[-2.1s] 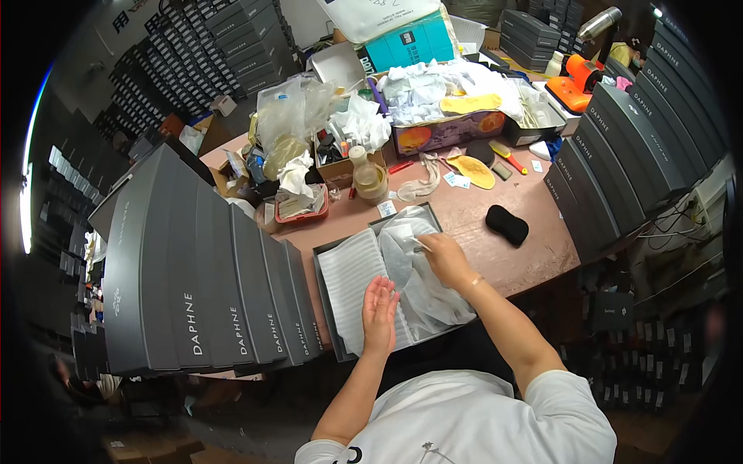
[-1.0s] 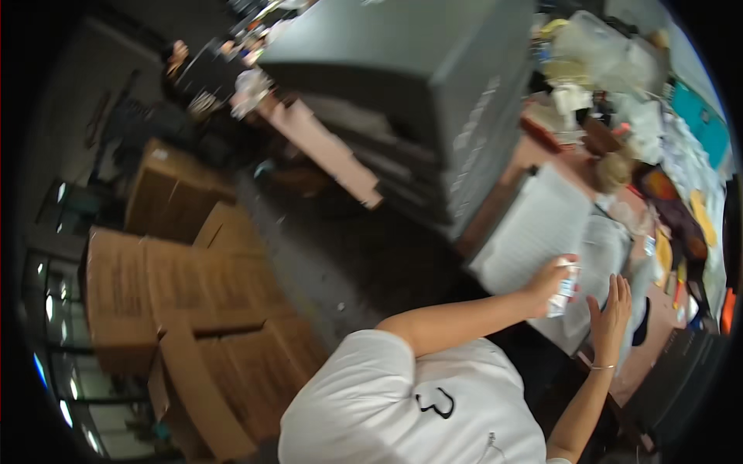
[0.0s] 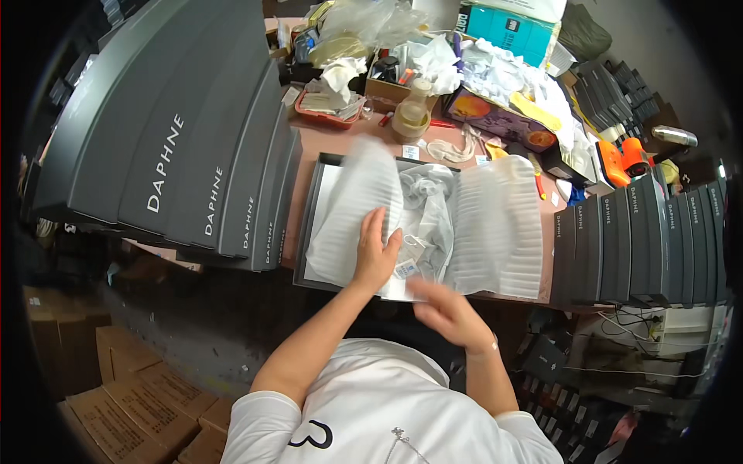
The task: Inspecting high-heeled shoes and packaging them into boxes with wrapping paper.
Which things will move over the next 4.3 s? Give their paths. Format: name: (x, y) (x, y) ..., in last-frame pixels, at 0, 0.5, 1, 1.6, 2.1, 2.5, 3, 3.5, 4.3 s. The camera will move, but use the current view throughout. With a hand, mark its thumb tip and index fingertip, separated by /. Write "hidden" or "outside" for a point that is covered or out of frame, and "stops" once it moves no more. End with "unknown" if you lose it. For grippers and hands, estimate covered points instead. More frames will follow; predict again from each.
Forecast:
open grey shoe box: (409, 232) (458, 221) (453, 240) stops
ribbed white foam sheet: (366, 215) (488, 231) (463, 235) (564, 252) stops
black high-heeled shoe: hidden hidden hidden (424, 207) (415, 245) (437, 210) (445, 242) (488, 258) (397, 283)
white translucent shoe bag: (425, 226) (468, 210) (427, 213) (424, 199) (424, 202) (440, 172) (393, 145) (321, 163) (346, 165)
small blue-and-white packets: (405, 269) (424, 269) hidden hidden hidden (470, 295) stops
left hand: (398, 234)/(386, 211) (414, 206)/(413, 181) (408, 253)/(408, 219) (416, 244)/(429, 233) (394, 258)/(398, 229) (400, 263)/(392, 217) (321, 34)/(343, 29) (348, 231)/(346, 220) (387, 246)/(420, 265)
right hand: (420, 311)/(413, 288) (514, 238)/(494, 217) (474, 225)/(487, 210) (455, 199)/(456, 188) (466, 185)/(476, 170) (413, 271)/(431, 230) (456, 306)/(462, 257) (510, 305)/(476, 267) (445, 281)/(441, 256)

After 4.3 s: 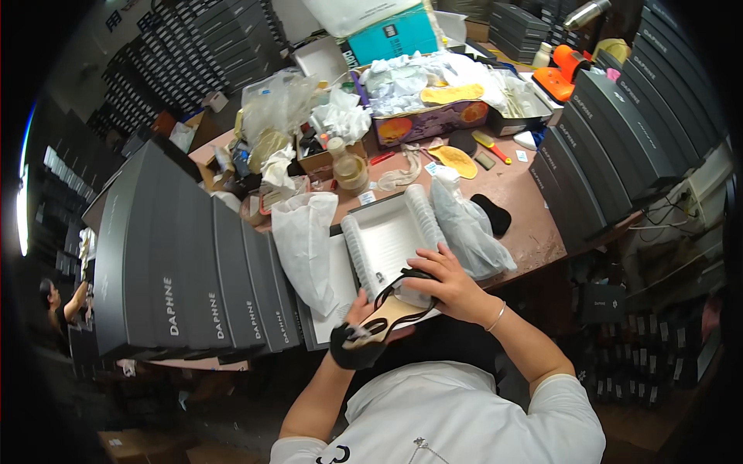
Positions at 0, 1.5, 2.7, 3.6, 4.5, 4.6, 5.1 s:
black high-heeled shoe: (385, 317) (367, 299) (356, 301) (360, 304) (353, 344) (353, 341) (373, 352)
left hand: (364, 291)/(402, 292) (373, 319)/(357, 286) (319, 291)/(356, 291) (328, 311)/(354, 289) (304, 297)/(310, 288) (301, 295)/(305, 285) (341, 303)/(340, 287)
right hand: (428, 296)/(406, 279) (378, 310)/(350, 282) (402, 259)/(404, 255) (329, 302)/(325, 292) (309, 347)/(332, 341) (306, 342)/(324, 333) (362, 382)/(349, 356)

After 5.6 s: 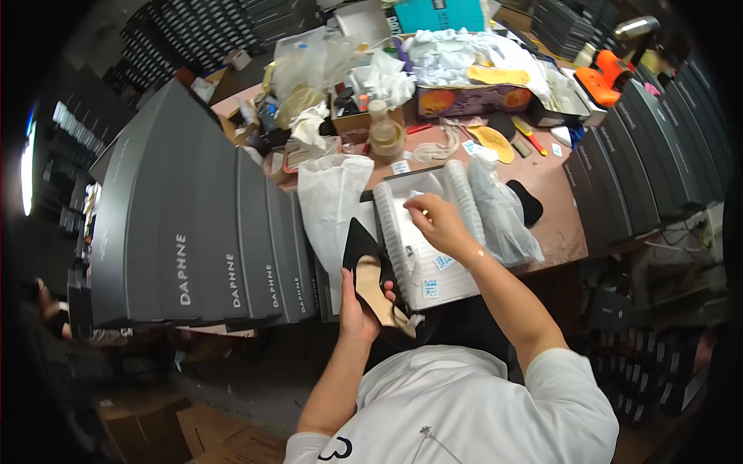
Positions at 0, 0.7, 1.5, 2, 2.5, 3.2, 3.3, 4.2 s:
black high-heeled shoe: (374, 282) (383, 296) (371, 277) (392, 298) (377, 291) (375, 290) (375, 285) (359, 233)
white toe insert: (418, 209) (418, 209) (408, 209) (388, 285) (371, 272) (371, 268) (368, 262) (360, 236)
left hand: (342, 270)/(376, 269) (369, 275)/(384, 270) (342, 259)/(373, 257) (388, 293)/(394, 288) (369, 277)/(385, 282) (356, 277)/(386, 280) (353, 274)/(380, 275) (328, 252)/(321, 241)
right hand: (412, 217)/(406, 210) (374, 267)/(376, 270) (417, 225)/(416, 222) (408, 297)/(391, 280) (425, 198)/(423, 191) (424, 214)/(410, 195) (427, 216)/(416, 198) (457, 226)/(477, 188)

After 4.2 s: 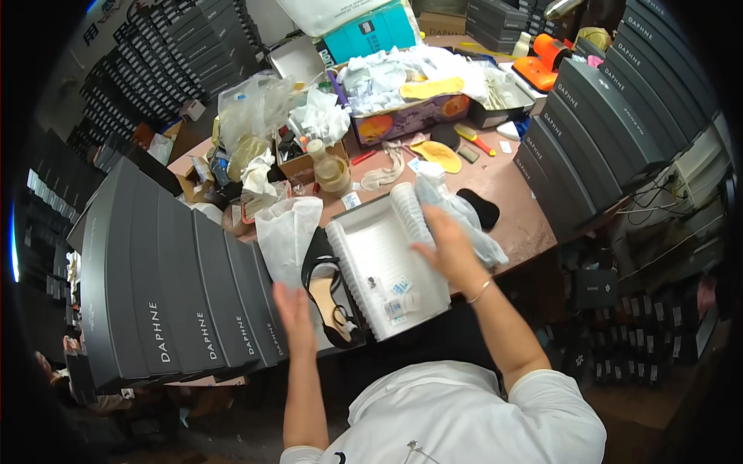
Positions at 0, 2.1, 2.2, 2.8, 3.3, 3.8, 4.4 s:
black high-heeled shoe: hidden (448, 196) (420, 274) (375, 303) (381, 305) (358, 332) (356, 322)
white translucent shoe bag: (462, 223) (385, 251) (378, 248) stops
curved translucent shoe shaper: hidden (480, 198) (448, 254) hidden hidden (351, 313) (395, 269)
left hand: (294, 292)/(288, 282) (393, 263)/(388, 244) (346, 256)/(369, 243) (345, 299)/(381, 289) (346, 302)/(360, 289) (316, 315)/(358, 297) (312, 309)/(353, 296)
right hand: (413, 248)/(426, 208) (527, 193)/(512, 197) (483, 216)/(473, 223) (387, 299)/(366, 286) (377, 298)/(353, 265) (360, 324)/(340, 278) (349, 312)/(349, 306)

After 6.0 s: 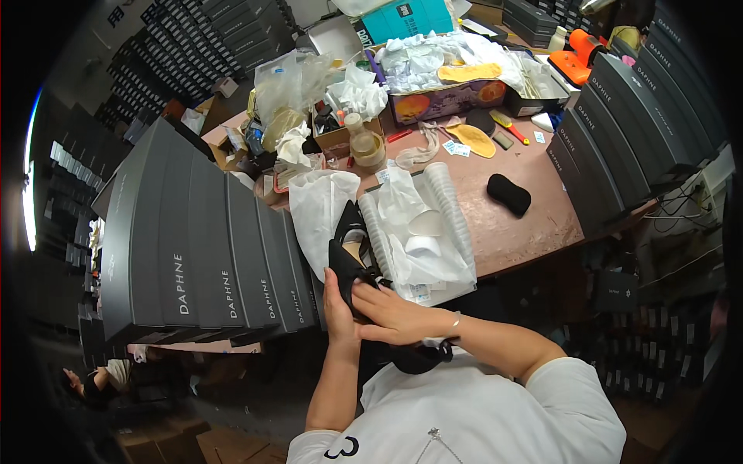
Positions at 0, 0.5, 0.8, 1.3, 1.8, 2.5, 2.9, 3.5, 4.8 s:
black high-heeled shoe: (377, 307) (389, 307) (391, 304) (399, 278) (363, 288) (382, 302) (380, 300) (380, 317) (406, 316)
white toe insert: (426, 224) (426, 224) (426, 224) (426, 224) (426, 224) (375, 289) (369, 279) hidden hidden
curved translucent shoe shaper: (421, 246) (421, 246) (421, 246) (421, 246) (421, 246) (421, 246) (422, 239) hidden (405, 300)
left hand: (317, 268)/(349, 262) (334, 263)/(364, 260) (331, 263)/(358, 256) (344, 240)/(367, 230) (334, 274)/(367, 262) (346, 289)/(384, 276) (373, 287)/(394, 286) (359, 297)/(386, 293) (394, 273)/(391, 261)
right hand: (358, 334)/(352, 300) (361, 313)/(368, 291) (364, 298)/(378, 297) (369, 258)/(370, 253) (377, 275)/(369, 257) (377, 303)/(381, 299) (422, 244)/(418, 233) (371, 284)/(347, 253) (404, 307)/(412, 254)

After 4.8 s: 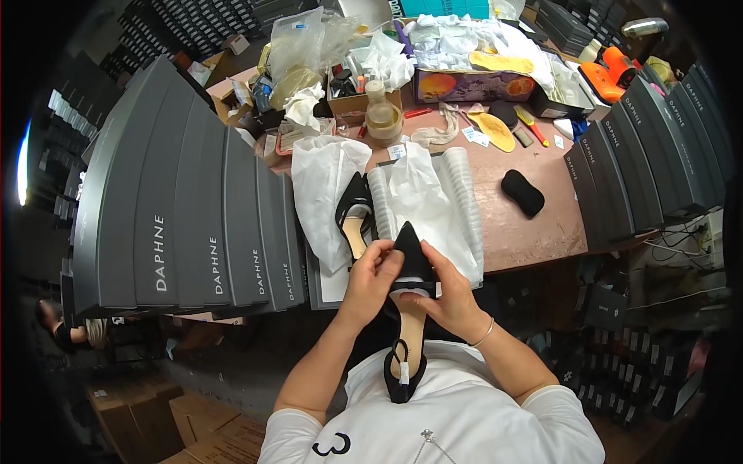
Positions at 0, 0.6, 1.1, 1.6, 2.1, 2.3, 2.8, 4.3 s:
black high-heeled shoe: (409, 307) (405, 305) (402, 306) (401, 320) (400, 364) (394, 370) stops
curved translucent shoe shaper: (410, 290) (405, 288) (408, 294) (414, 306) (418, 351) (415, 354) (421, 358) (420, 360)
small grey-brown eraser block: (522, 137) (522, 137) (522, 137) (529, 157) (454, 342) (430, 329) (448, 347) (448, 349)
left hand: (402, 260)/(398, 246) (416, 289)/(391, 233) (419, 304)/(418, 250) (429, 316)/(433, 268) (428, 366)/(439, 306) (427, 365)/(436, 309) (426, 372)/(437, 319) (429, 374)/(435, 322)
right hand: (407, 297)/(425, 242) (407, 293)/(420, 239) (525, 146)/(525, 142) (527, 164)/(528, 161) (446, 349)/(453, 339) (430, 342)/(438, 334) (438, 352)/(445, 346) (439, 355)/(447, 347)

